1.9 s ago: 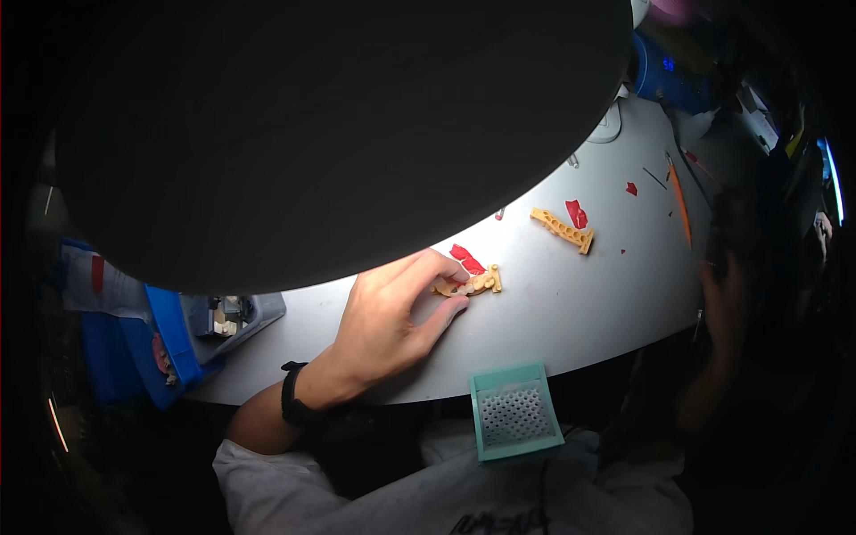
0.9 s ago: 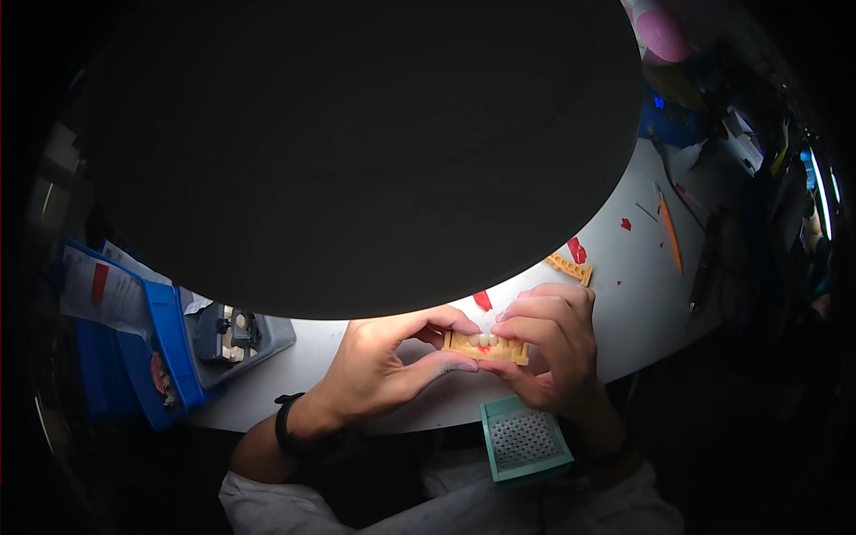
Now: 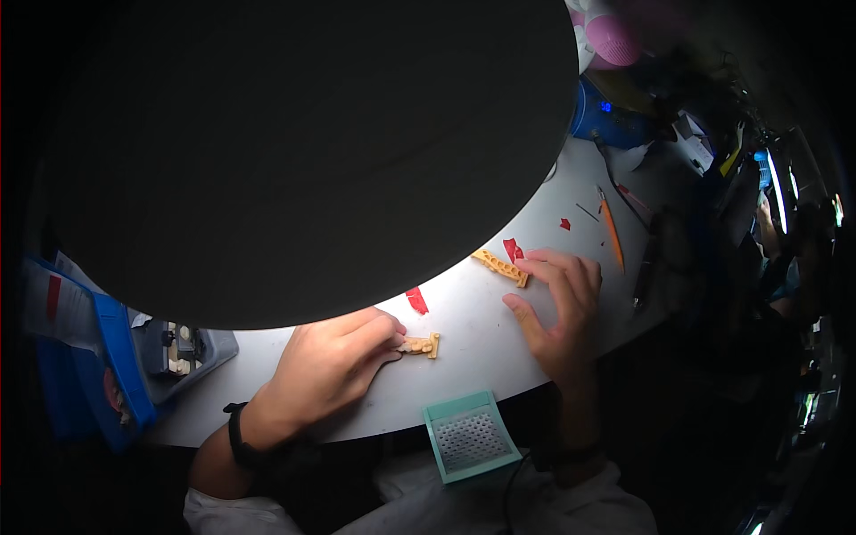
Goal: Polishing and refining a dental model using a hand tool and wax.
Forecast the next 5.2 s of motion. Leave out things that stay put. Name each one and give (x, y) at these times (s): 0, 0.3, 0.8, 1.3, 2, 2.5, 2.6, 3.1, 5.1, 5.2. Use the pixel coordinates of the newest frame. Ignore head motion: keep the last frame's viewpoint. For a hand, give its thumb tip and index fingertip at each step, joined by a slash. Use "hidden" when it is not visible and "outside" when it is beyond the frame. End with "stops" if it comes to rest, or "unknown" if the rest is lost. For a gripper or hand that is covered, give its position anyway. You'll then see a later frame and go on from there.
yellow honeycomb-backed dental model: (502, 267) (505, 264) (508, 279) (505, 281) (500, 291) (451, 337) (441, 340) (420, 339) hidden (402, 336)
worn strip of red articulating paper: (417, 301) (417, 301) (417, 305) (413, 354) (390, 339) (398, 351) (402, 351) (403, 343) hidden hidden
left hand: (392, 360)/(390, 345) (393, 299)/(390, 284) (402, 298)/(397, 294) (404, 345)/(393, 338) (392, 317)/(401, 314) (402, 327)/(411, 324) (399, 339)/(413, 326) (388, 340)/(408, 318) (388, 328)/(395, 288) (392, 327)/(399, 286)
right hand: (505, 300)/(518, 269) (520, 286)/(521, 266) (529, 290)/(532, 274) (533, 289)/(535, 273) (528, 303)/(532, 290) (490, 339)/(495, 328) (480, 342)/(483, 333) (470, 340)/(473, 329) (408, 349)/(409, 349) (408, 348)/(409, 349)

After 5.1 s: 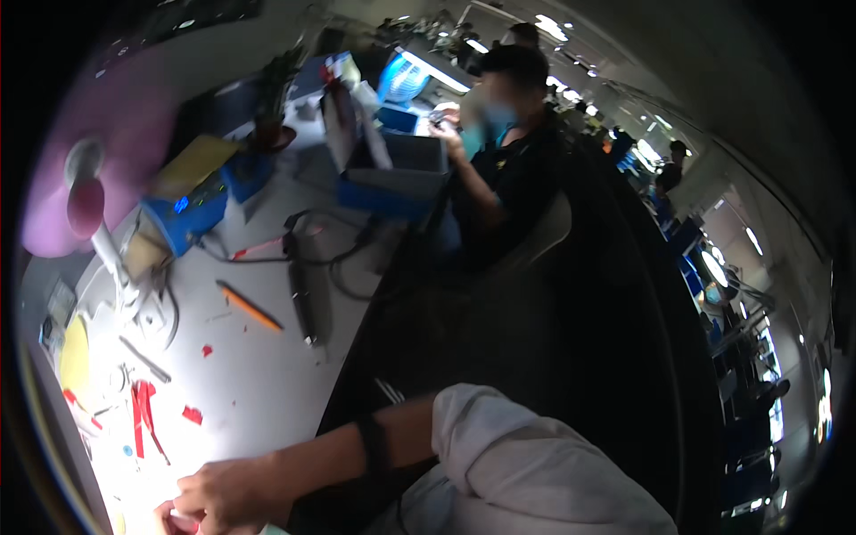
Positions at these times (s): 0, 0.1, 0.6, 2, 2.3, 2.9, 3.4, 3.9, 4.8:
yellow honeycomb-backed dental model: hidden outside hidden outside outside (197, 396) (208, 370) stops
black rotary handpiece: (300, 290) (300, 290) (300, 290) (300, 290) (300, 290) hidden hidden hidden (337, 320)
small ivory dental crown: hidden hidden hidden hidden hidden hidden (200, 534) (198, 534) (185, 514)
right hand: (224, 534)/(224, 533) (224, 532)/(224, 533) outside/(223, 532) outside/(232, 531) outside/(219, 534) (221, 400)/(201, 390) (223, 508)/(192, 502) (221, 506)/(191, 493) (329, 295)/(320, 291)

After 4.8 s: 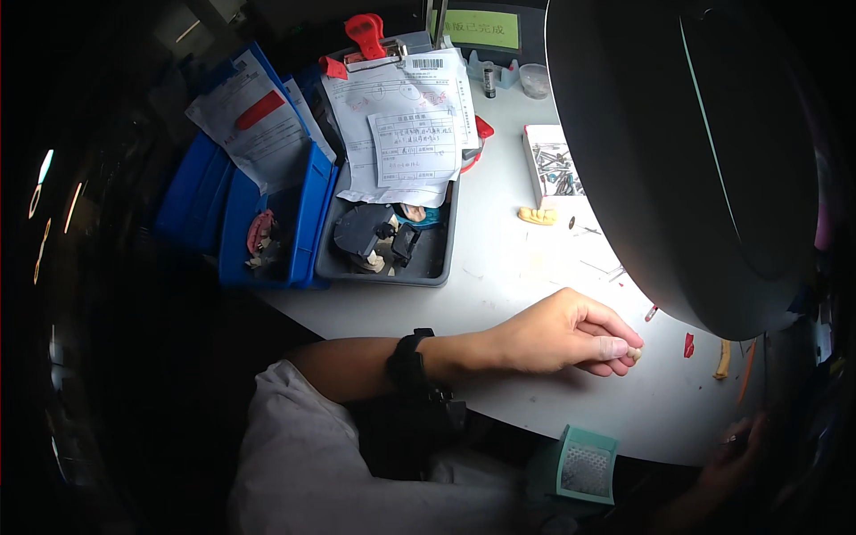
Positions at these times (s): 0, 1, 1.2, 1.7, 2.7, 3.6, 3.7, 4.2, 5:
black rotary handpiece: (733, 444) (658, 444) (660, 445) (660, 452) (664, 453) (655, 453) (656, 453) (652, 456) (648, 458)
small ivory dental crown: (634, 353) (611, 373) hidden hidden hidden hidden hidden hidden hidden
left hand: (627, 351)/(635, 347) (594, 388)/(616, 353) (590, 390)/(620, 359) (558, 382)/(585, 356) (598, 385)/(626, 355) (580, 383)/(603, 356) (590, 383)/(611, 354) (598, 383)/(616, 351) (598, 384)/(618, 351)
right hand: (749, 433)/(747, 419) (640, 423)/(654, 394) (640, 423)/(654, 395) (635, 423)/(650, 398) (636, 425)/(654, 399) (626, 420)/(646, 396) (626, 420)/(648, 395) (622, 418)/(645, 395) (615, 422)/(641, 394)

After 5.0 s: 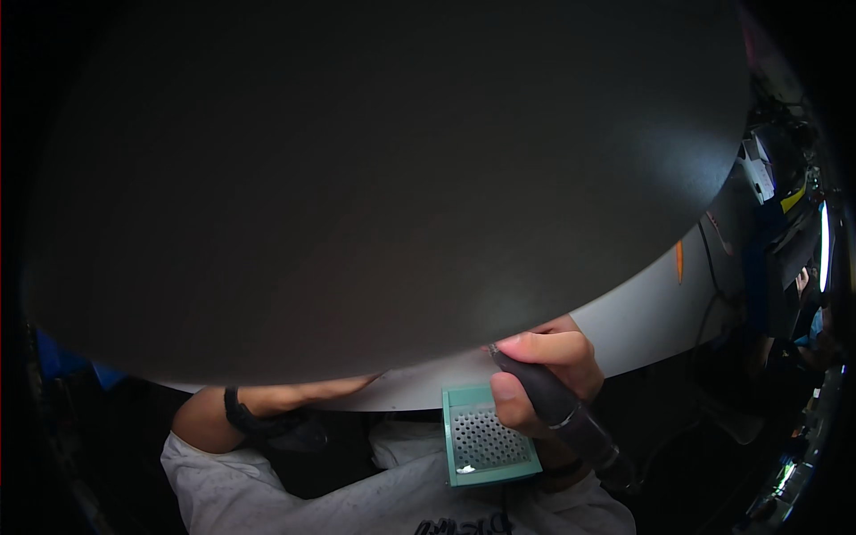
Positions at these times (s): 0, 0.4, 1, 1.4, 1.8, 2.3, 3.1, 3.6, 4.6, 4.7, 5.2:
yellow dental model with red-marked teeth: hidden hidden hidden hidden hidden hidden (472, 267) (478, 268) (464, 278) (460, 268) (462, 311)
yellow honeycomb-backed dental model: hidden hidden hidden hidden hidden hidden (634, 225) (634, 225) (627, 231) (634, 233) (510, 307)
black rotary handpiece: (560, 409) (563, 408) (560, 409) (561, 408) (562, 409) (560, 406) (695, 337) (707, 303) (709, 282) stops
small ivory dental crown: hidden hidden hidden hidden hidden hidden hidden (473, 265) hidden hidden (468, 316)
left hand: (448, 338)/(455, 287) (426, 340)/(439, 297) (430, 343)/(447, 298) (443, 338)/(453, 287) (447, 340)/(459, 284) (425, 341)/(443, 297) (442, 279)/(458, 257) (445, 278)/(451, 267) (438, 297)/(444, 277) (436, 305)/(440, 281) (433, 320)/(467, 266)
right hand: (492, 378)/(503, 341) (488, 378)/(505, 344) (494, 378)/(511, 340) (489, 377)/(504, 341) (494, 374)/(512, 339) (495, 375)/(515, 338) (711, 297)/(709, 294) (700, 288)/(702, 284) (626, 252)/(645, 235) (635, 263)/(649, 244) (519, 319)/(542, 303)

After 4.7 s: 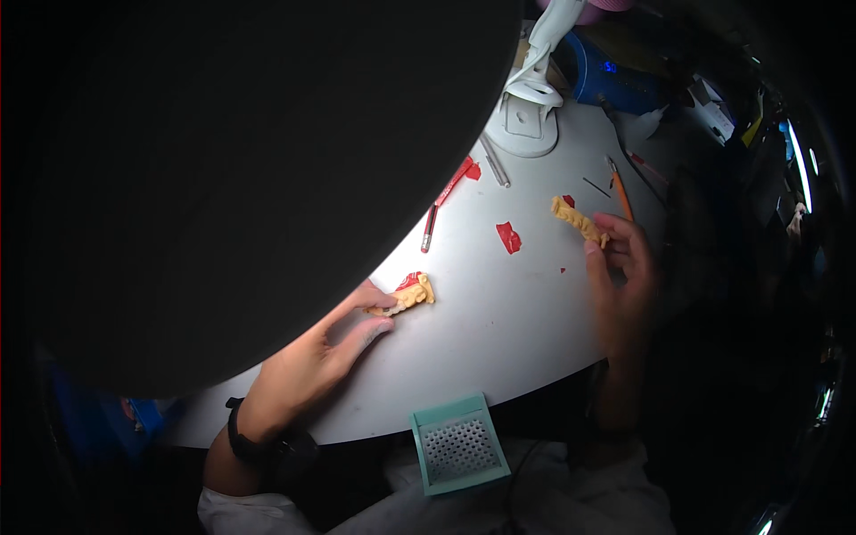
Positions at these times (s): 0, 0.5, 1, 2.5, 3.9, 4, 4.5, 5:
yellow dental model with red-marked teeth: (405, 298) (410, 337) (415, 357) (374, 375) (360, 393) (360, 395) (372, 376) (368, 403)
yellow honeycomb-backed dental model: (579, 221) (451, 325) (426, 346) (371, 346) (393, 423) (394, 425) (405, 392) (381, 373)
left hand: (390, 335)/(389, 313) (390, 349)/(403, 297) (396, 354)/(424, 306) (353, 381)/(334, 332) (331, 396)/(323, 434) (330, 397)/(324, 439) (336, 407)/(334, 421) (348, 382)/(311, 369)
right hand: (586, 250)/(597, 227) (465, 334)/(477, 316) (453, 368)/(457, 350) (411, 362)/(381, 343) (386, 373)/(403, 462) (384, 373)/(404, 452) (405, 371)/(393, 408) (393, 382)/(387, 385)

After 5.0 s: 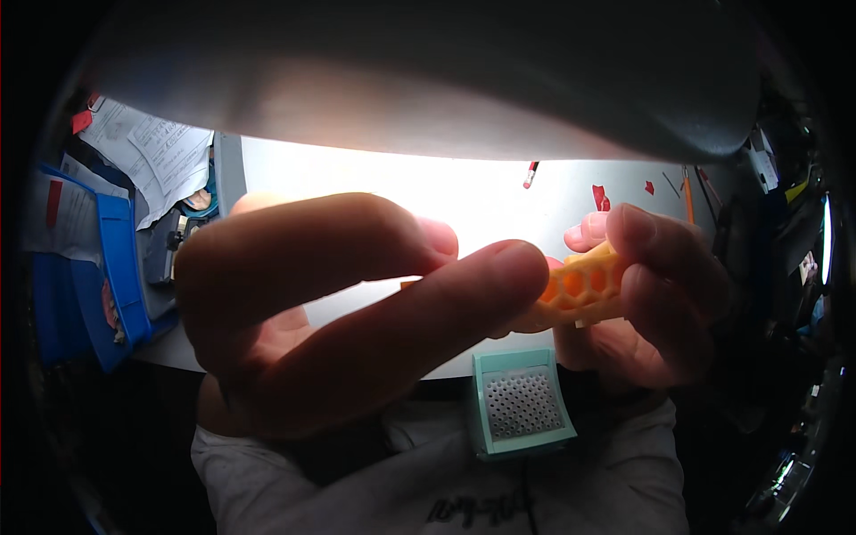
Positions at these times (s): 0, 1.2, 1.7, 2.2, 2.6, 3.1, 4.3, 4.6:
yellow dental model with red-marked teeth: (535, 325) hidden hidden (470, 349) (529, 328) (562, 350) (543, 333) (535, 330)
yellow honeycomb-backed dental model: (562, 288) (550, 270) (540, 268) (440, 361) (551, 284) (530, 279) (561, 282) (557, 282)
left hand: (468, 305)/(502, 262) (471, 296)/(525, 301) (483, 284)/(515, 299) (494, 317)/(508, 247) (463, 277)/(506, 212) (492, 300)/(544, 305) (473, 313)/(519, 272) (467, 305)/(514, 259)
right hand: (531, 310)/(643, 285) (530, 317)/(632, 257) (521, 340)/(615, 217) (499, 332)/(549, 203) (504, 335)/(554, 271) (511, 337)/(593, 271) (504, 325)/(580, 231) (526, 398)/(572, 224)

